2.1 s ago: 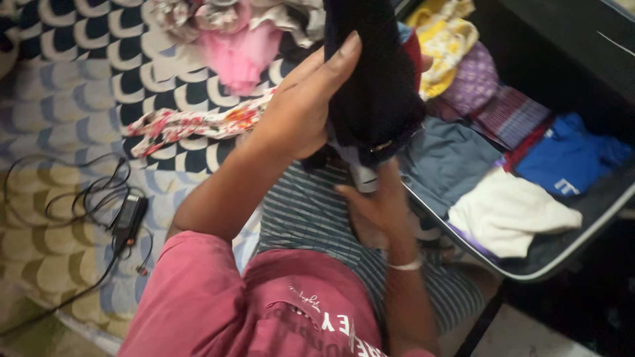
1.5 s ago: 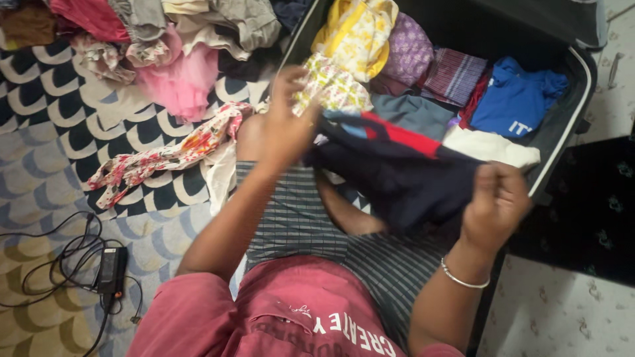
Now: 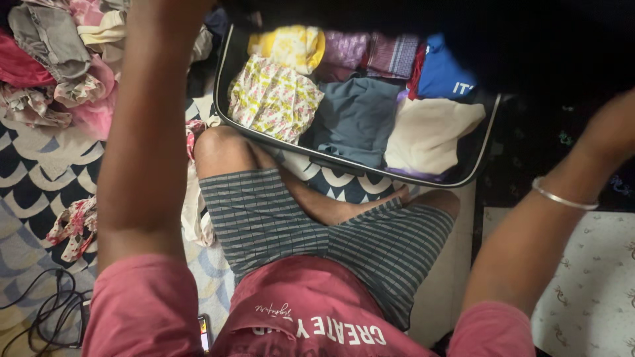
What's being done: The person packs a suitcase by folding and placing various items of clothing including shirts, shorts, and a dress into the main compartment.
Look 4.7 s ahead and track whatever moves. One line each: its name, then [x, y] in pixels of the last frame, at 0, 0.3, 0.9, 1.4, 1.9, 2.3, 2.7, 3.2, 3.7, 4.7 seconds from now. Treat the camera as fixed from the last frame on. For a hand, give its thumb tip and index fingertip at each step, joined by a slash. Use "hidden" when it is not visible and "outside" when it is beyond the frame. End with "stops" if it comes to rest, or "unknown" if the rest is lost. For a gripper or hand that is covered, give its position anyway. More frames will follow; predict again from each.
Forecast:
navy dress with red and light blue panels: [397, 15] [378, 81] [358, 120] [369, 79] [357, 78] [371, 64] [398, 110] [386, 123] [354, 121] [314, 98]
right hand: outside/[626, 66] [545, 165]/[538, 140] [502, 190]/[494, 175] [499, 68]/[506, 66] [462, 64]/[486, 47] [521, 50]/[556, 45] [538, 100]/[561, 99] [471, 96]/[495, 82] [414, 107]/[420, 103] [328, 91]/[328, 93]

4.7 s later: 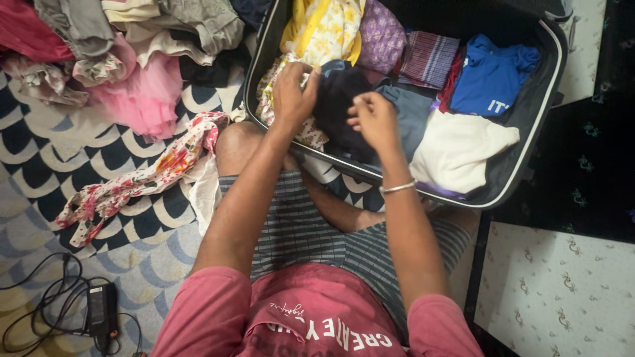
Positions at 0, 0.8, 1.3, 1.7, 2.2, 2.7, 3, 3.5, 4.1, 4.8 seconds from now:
navy dress with red and light blue panels: [342, 107] [346, 110] [361, 126] [368, 131] [383, 107] [493, 77] [493, 78] [489, 78] [484, 73] [484, 73]
left hand: [318, 69]/[310, 72] [337, 105]/[332, 87] [360, 131]/[370, 111] [364, 118]/[374, 100] [335, 79]/[329, 73] [333, 87]/[325, 81] [334, 86]/[325, 79] [332, 87]/[323, 81] [330, 91]/[320, 56] [317, 125]/[307, 89]
right hand: [358, 100]/[356, 102] [352, 136]/[374, 116] [367, 140]/[406, 82] [407, 144]/[398, 91] [403, 104]/[408, 87] [504, 77]/[528, 79] [508, 81]/[548, 84] [458, 79]/[491, 51] [441, 90]/[472, 56] [390, 168]/[397, 141]

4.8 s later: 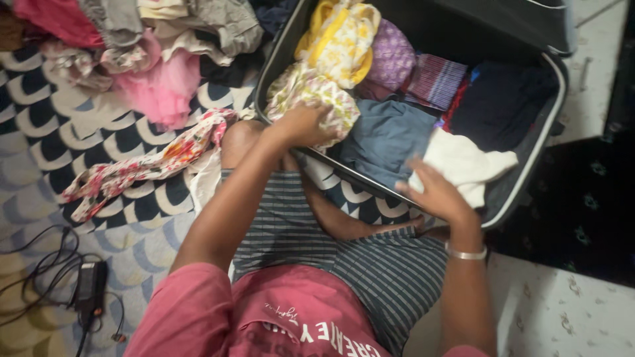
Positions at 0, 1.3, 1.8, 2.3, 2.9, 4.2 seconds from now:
white dress with pink and red flowers: [154, 167] [159, 113] [307, 126] [384, 140] [419, 159] [432, 186]
left hand: [335, 137]/[328, 102] [119, 89]/[136, 82] [258, 72]/[273, 61] [380, 227]/[377, 167] [295, 116]/[296, 112] [377, 183]/[398, 176]
right hand: [401, 185]/[411, 160] [383, 184]/[400, 171] [294, 203]/[306, 164] [426, 152]/[411, 144] [550, 184]/[536, 172] [420, 196]/[508, 156]

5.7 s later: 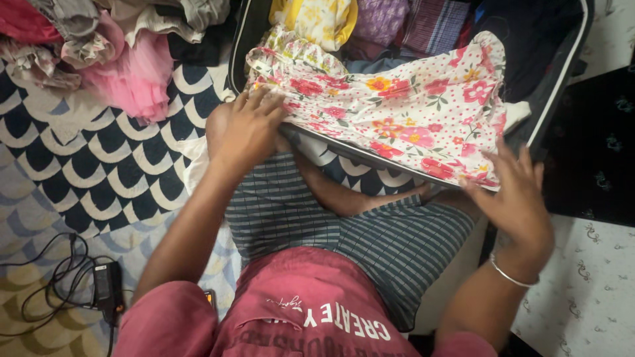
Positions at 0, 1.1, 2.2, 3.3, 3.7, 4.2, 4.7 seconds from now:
white dress with pink and red flowers: [397, 114] [397, 100] [407, 32] [396, 103] [386, 102] [358, 104] [362, 106]
left hand: [277, 128]/[285, 112] [341, 151]/[318, 140] [266, 21]/[258, 9] [304, 85]/[297, 82] [304, 104]/[291, 76] [285, 103]/[267, 83] [283, 103]/[268, 68]
right hand: [465, 182]/[481, 156] [394, 6]/[406, 26] [552, 47]/[564, 31] [488, 100]/[501, 95] [476, 96]/[500, 91] [415, 79]/[426, 67] [430, 81]/[438, 74]

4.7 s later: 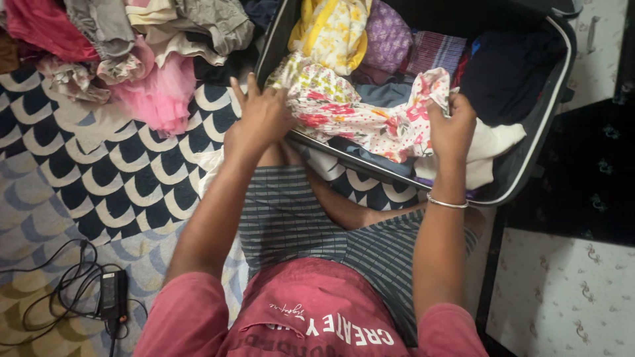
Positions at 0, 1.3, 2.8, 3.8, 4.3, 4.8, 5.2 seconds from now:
white dress with pink and red flowers: [367, 124] [377, 120] [445, 41] [436, 52] [432, 47] [427, 55] [427, 55]
left hand: [292, 118]/[281, 86] [354, 108]/[350, 92] [351, 102]/[337, 84] [353, 108]/[341, 87] [352, 106]/[342, 88] [351, 116]/[341, 104] [352, 128]/[340, 118]
right hand: [430, 104]/[438, 97] [378, 119]/[384, 106] [457, 42]/[465, 25] [407, 62]/[421, 35] [410, 66]/[423, 38] [379, 184]/[389, 159] [377, 183]/[392, 156]

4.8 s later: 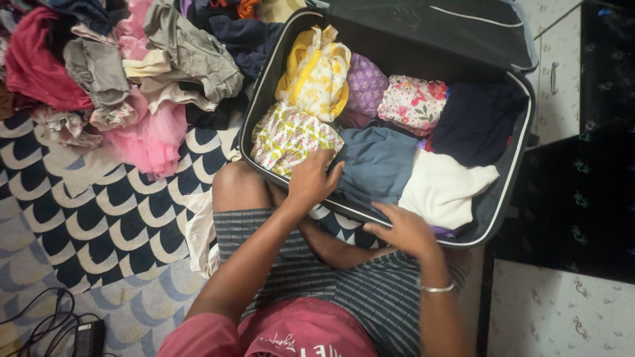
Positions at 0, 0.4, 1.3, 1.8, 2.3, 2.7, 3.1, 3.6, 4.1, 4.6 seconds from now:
light grey trousers: [200, 55] [200, 55] [200, 55] [200, 55] [200, 55] [179, 42] [136, 74] [192, 45] [397, 81] [403, 148]
left hand: [341, 163]/[331, 152] [342, 174]/[331, 164] [341, 161]/[332, 167] [338, 174]/[326, 177] [286, 139]/[282, 136] [225, 73]/[193, 69] [101, 124]/[106, 118] [178, 79]/[188, 59] outside/[278, 19] [390, 199]/[402, 171]
right hand: [369, 227]/[378, 202] [367, 226]/[381, 199] [371, 222]/[380, 201] [369, 227]/[375, 207] [365, 225]/[370, 208] [364, 224]/[369, 203] [363, 226]/[369, 205] [343, 212]/[353, 175] [499, 140]/[515, 126] [465, 198]/[481, 178]

